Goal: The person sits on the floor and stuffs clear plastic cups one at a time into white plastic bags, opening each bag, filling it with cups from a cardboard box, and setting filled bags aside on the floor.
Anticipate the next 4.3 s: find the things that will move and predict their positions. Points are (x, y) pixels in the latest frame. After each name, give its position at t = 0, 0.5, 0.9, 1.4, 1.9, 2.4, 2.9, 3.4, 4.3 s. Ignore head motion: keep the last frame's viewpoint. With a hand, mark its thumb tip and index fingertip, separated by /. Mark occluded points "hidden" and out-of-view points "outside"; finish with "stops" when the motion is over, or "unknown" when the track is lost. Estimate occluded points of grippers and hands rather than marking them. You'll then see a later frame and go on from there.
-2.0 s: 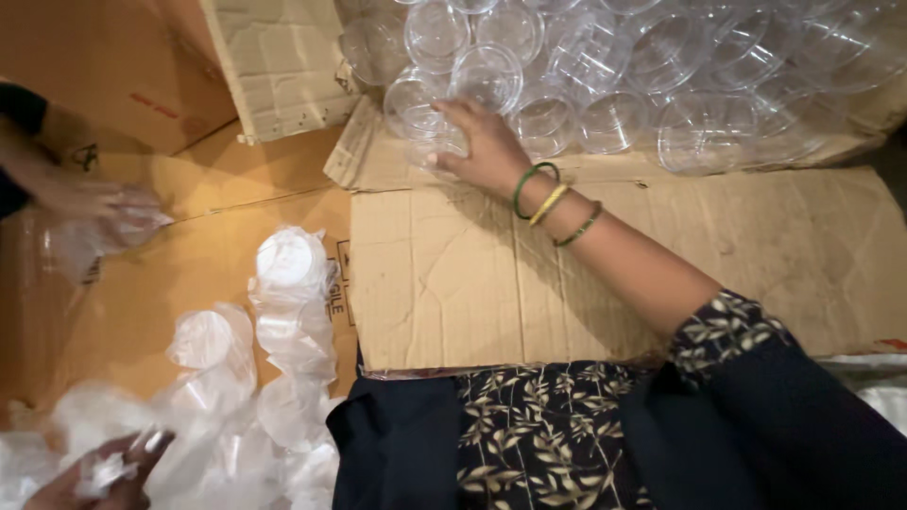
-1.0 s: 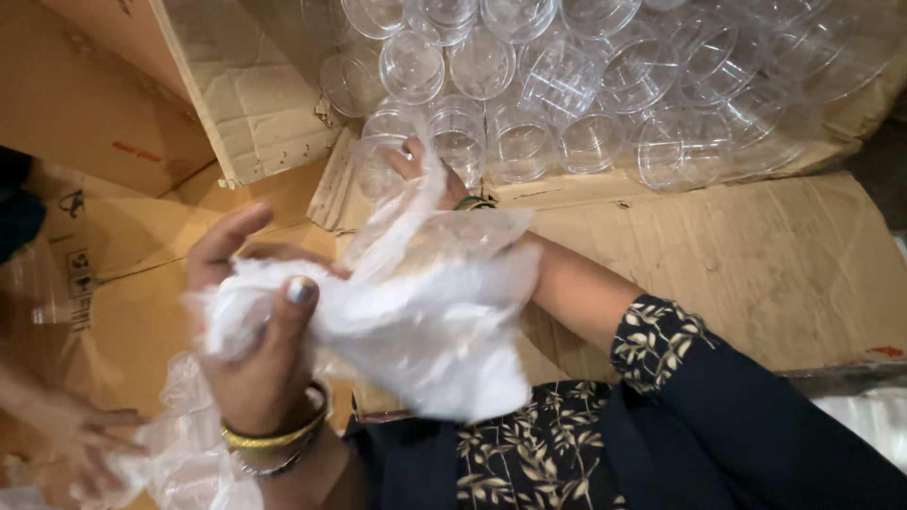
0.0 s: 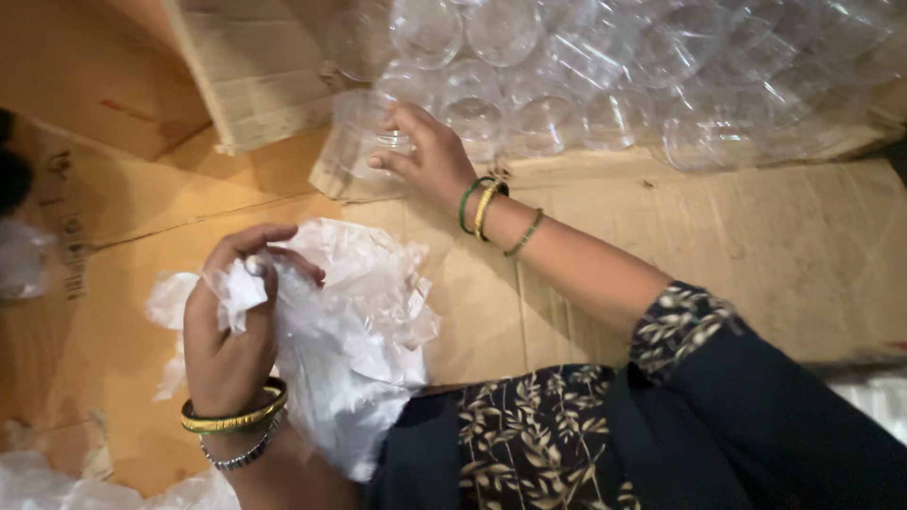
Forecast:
bunch of white plastic bags: (340, 347) (559, 267) (546, 261) (570, 293) (560, 299) (530, 285) (528, 279) (409, 375) (477, 278)
clear plastic cup: (366, 135) (604, 167) (619, 184) (612, 170) (598, 150) (572, 129) (560, 129) (495, 194) (188, 501)
clear plastic cup: (616, 120) (616, 120) (616, 120) (616, 120) (616, 120) (616, 120) (616, 120) (616, 120) (577, 135)
single white plastic bag: hidden hidden hidden hidden hidden (613, 180) (573, 163) (406, 268) (190, 455)
left hand: (271, 259)/(288, 236) (498, 139)/(531, 88) (542, 176)/(535, 126) (559, 195)/(548, 157) (543, 184)/(541, 176) (520, 172)/(523, 172) (501, 142)/(500, 152) (297, 270)/(299, 257) (464, 214)/(479, 132)
right hand: (382, 164)/(394, 128) (607, 163)/(590, 171) (564, 241)/(557, 239) (602, 208)/(608, 198) (612, 189)/(611, 190) (676, 129)/(694, 121) (604, 126)/(597, 113) (511, 217)/(498, 208) (600, 123)/(608, 96)

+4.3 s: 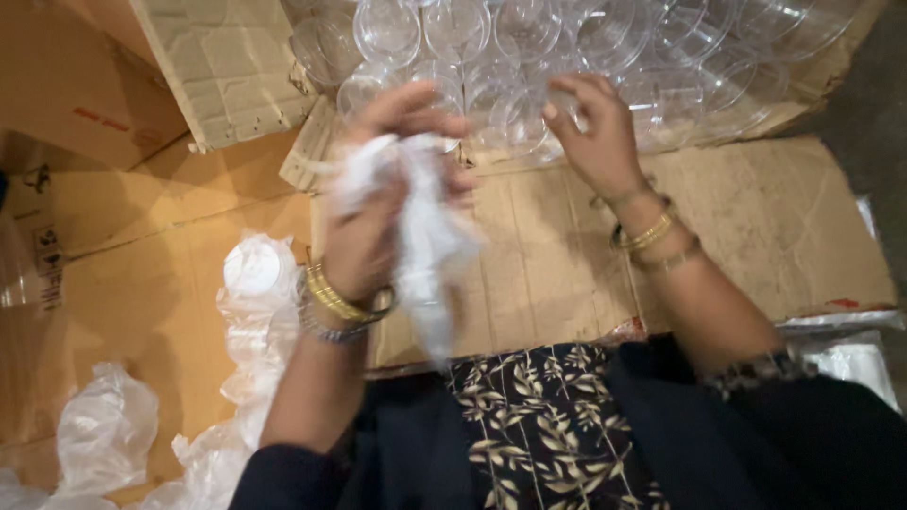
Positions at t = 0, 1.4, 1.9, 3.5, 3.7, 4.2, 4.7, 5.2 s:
bunch of white plastic bags: (421, 234) (523, 277) (512, 289) (268, 365) (281, 348) (334, 279) (527, 262) (524, 281)
clear plastic cup: (530, 122) (538, 120) (541, 115) hidden (118, 365) (100, 378) (100, 378) hidden
clear plastic cup: (660, 113) (660, 113) (660, 113) (660, 113) (656, 109) (532, 122) (531, 114) (529, 122)
single white plastic bag: hidden hidden (571, 233) (335, 285) (122, 354) (104, 368) (104, 368) hidden
single white plastic bag: hidden hidden hidden hidden hidden hidden (559, 165) (528, 198)
left hand: (399, 169)/(417, 102) (526, 184)/(514, 180) (526, 207)/(524, 190) (191, 295)/(196, 277) (85, 357)/(65, 339) (337, 242)/(320, 183) (518, 149)/(507, 116) (498, 169)/(505, 177)
right hand: (548, 109)/(555, 84) (567, 160)/(565, 153) (597, 155)/(588, 175) (535, 154)/(531, 122) (627, 127)/(680, 64) (547, 135)/(558, 87) (588, 138)/(588, 128) (559, 154)/(560, 181)

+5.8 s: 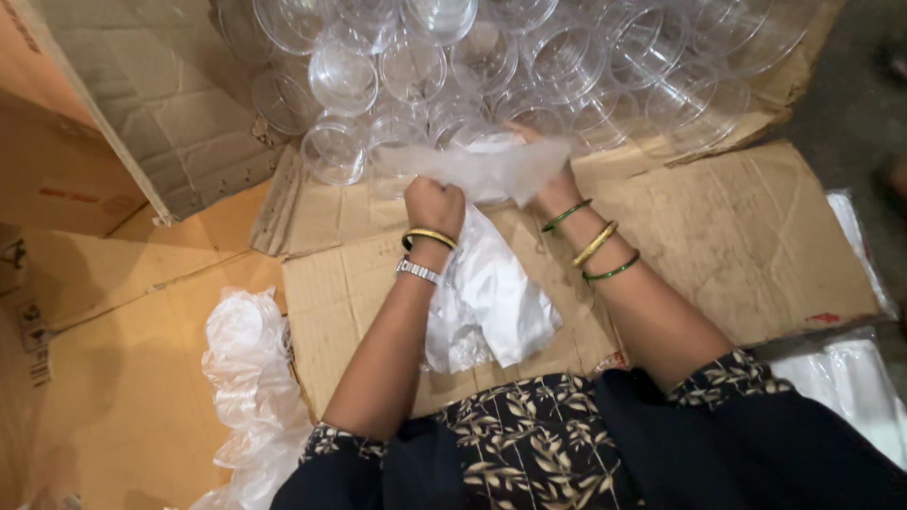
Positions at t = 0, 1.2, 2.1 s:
bunch of white plastic bags: (489, 290) outside (469, 295)
clear plastic cup: (397, 144) (388, 167) (499, 159)
single white plastic bag: (482, 167) outside hidden
left hand: (447, 180)/(437, 184) outside (472, 194)/(460, 176)
right hand: (517, 149)/(509, 126) (402, 176)/(394, 135) (529, 186)/(529, 170)

